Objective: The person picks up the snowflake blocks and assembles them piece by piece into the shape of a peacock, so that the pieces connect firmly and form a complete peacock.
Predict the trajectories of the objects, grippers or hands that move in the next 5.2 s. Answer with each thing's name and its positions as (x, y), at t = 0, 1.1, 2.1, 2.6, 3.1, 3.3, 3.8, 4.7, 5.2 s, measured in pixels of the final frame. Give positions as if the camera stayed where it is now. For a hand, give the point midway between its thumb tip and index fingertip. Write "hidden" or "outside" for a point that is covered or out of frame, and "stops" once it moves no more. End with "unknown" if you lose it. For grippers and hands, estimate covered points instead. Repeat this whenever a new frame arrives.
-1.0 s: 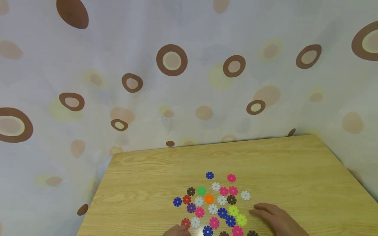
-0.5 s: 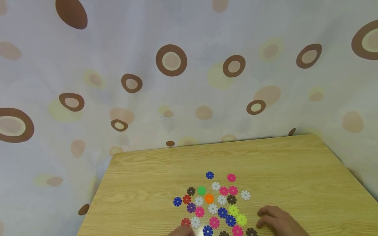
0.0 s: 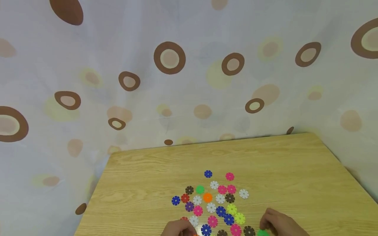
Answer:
green snowflake block: hidden (223, 205) (220, 212) (215, 211) (216, 209) (216, 210) (219, 215) (221, 220) (219, 215)
brown snowflake block: (249, 231) (249, 231) (249, 231) (249, 231) (249, 230) (251, 230) (230, 207) (223, 213) (220, 208)

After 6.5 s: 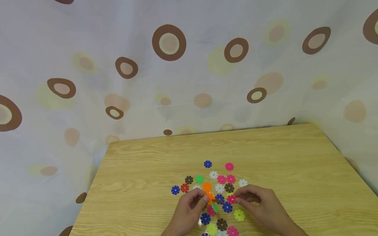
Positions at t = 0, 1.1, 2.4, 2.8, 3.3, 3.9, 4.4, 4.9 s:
orange snowflake block: (210, 198) (212, 202) (210, 199) (207, 195) (207, 196) (210, 201) (212, 204) (213, 206)
green snowflake block: (215, 208) (214, 213) (214, 210) (212, 206) (210, 207) (207, 212) (206, 214) (208, 216)
brown snowflake block: (219, 202) (219, 207) (218, 205) (216, 201) (216, 201) (215, 211) (214, 215) (215, 217)
pink snowflake block: (232, 199) (220, 199) (217, 198) (214, 193) (215, 194) (217, 205) (219, 209) (220, 211)
yellow snowflake block: (239, 215) (239, 215) (239, 215) (239, 212) (242, 210) (225, 189) (219, 198) (219, 198)
right hand: (236, 196) (227, 195) (226, 195) (236, 210) (239, 208) (228, 191) (223, 198) (223, 199)

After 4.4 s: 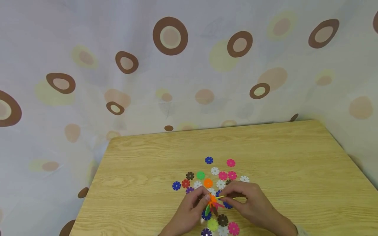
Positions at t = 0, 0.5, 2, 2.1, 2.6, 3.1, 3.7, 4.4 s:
brown snowflake block: (215, 212) (216, 213) (214, 214) (214, 214) (214, 214) (214, 209) (216, 203) (217, 204)
pink snowflake block: (220, 206) (222, 207) (220, 210) (220, 210) (220, 209) (216, 204) (218, 196) (220, 196)
yellow snowflake block: (221, 197) (221, 198) (219, 204) (220, 203) (219, 199) (216, 193) (214, 188) (216, 189)
right hand: (224, 195) (224, 196) (226, 201) (225, 200) (224, 197) (228, 193) (233, 224) (235, 223)

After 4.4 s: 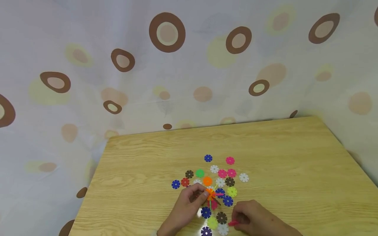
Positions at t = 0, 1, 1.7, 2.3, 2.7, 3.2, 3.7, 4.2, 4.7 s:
orange snowflake block: (211, 195) (212, 204) (212, 205) (211, 207) (210, 207) (209, 188) (207, 187) (208, 189) (208, 200)
green snowflake block: (210, 205) (204, 211) (203, 212) (202, 214) (202, 214) (216, 195) (216, 192) (217, 197) (216, 198)
brown snowflake block: (217, 203) (211, 213) (211, 215) (210, 217) (209, 217) (217, 187) (214, 185) (216, 190) (213, 189)
pink snowflake block: (220, 195) (218, 209) (218, 211) (217, 214) (216, 215) (212, 180) (208, 181) (210, 183) (205, 187)
yellow snowflake block: (215, 187) (218, 200) (219, 202) (219, 205) (218, 205) (206, 179) (201, 183) (204, 183) (199, 189)
pink snowflake block: (234, 223) (217, 193) (214, 195) (214, 198) (213, 199) (200, 184) (198, 189) (200, 188) (197, 196)
left hand: (213, 192) (214, 197) (215, 198) (214, 199) (213, 198) (211, 189) (211, 190) (211, 184) (212, 188)
right hand: (235, 221) (224, 189) (221, 191) (220, 195) (218, 192) (227, 179) (222, 220) (223, 224) (224, 224)

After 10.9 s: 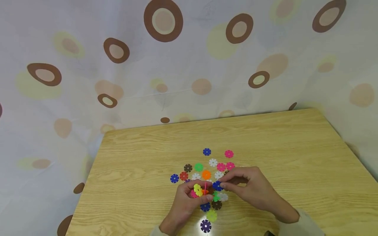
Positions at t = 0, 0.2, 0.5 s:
green snowflake block: (216, 197) (216, 196) (213, 190)
yellow snowflake block: (198, 190) (197, 189) (198, 181)
pink snowflake block: (194, 194) (193, 194) (194, 185)

